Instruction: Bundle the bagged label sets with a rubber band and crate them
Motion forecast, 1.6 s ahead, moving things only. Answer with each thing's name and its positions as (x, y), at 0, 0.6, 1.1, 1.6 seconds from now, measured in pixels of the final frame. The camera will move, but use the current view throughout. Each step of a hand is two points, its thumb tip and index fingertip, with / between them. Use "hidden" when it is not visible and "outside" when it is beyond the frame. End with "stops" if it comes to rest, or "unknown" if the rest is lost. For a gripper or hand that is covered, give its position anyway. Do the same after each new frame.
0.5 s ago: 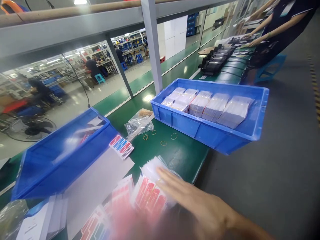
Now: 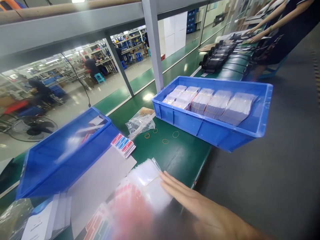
bundle of bagged label sets: (149, 187) (162, 181) (167, 185) (180, 150)
right hand: (191, 220)/(164, 181) (183, 162)/(166, 156) (187, 173)/(164, 163) (216, 126)/(181, 118)

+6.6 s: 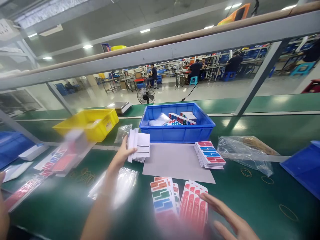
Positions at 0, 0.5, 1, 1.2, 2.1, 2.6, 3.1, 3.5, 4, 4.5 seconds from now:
stack of white and blue booklets: (139, 145) (160, 172) (230, 231) outside outside outside outside outside outside (127, 229)
left hand: (137, 147)/(127, 135) (165, 184)/(148, 155) outside/(190, 193) outside outside unknown
right hand: (212, 219)/(203, 194) (180, 170)/(166, 164) outside/(214, 224) outside outside/(196, 238) outside/(195, 239) outside/(205, 226) outside outside/(144, 214) (130, 238)/(141, 209)

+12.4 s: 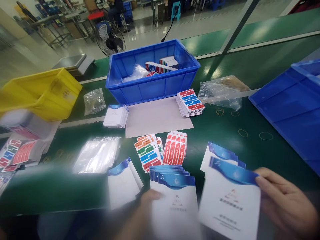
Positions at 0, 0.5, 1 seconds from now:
white and blue booklet: (231, 199) (225, 176) hidden
white and blue booklet: hidden (184, 211) (230, 181)
right hand: (250, 173)/(247, 178) (196, 185)/(192, 183) (248, 166)/(249, 160)

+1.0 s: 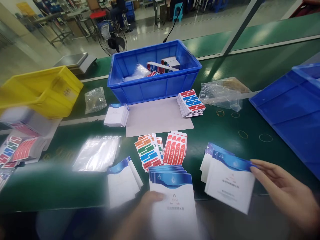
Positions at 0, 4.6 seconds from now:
stack of white and blue booklets: (174, 203) (217, 166)
left hand: (161, 196)/(177, 191) (107, 179)/(109, 174)

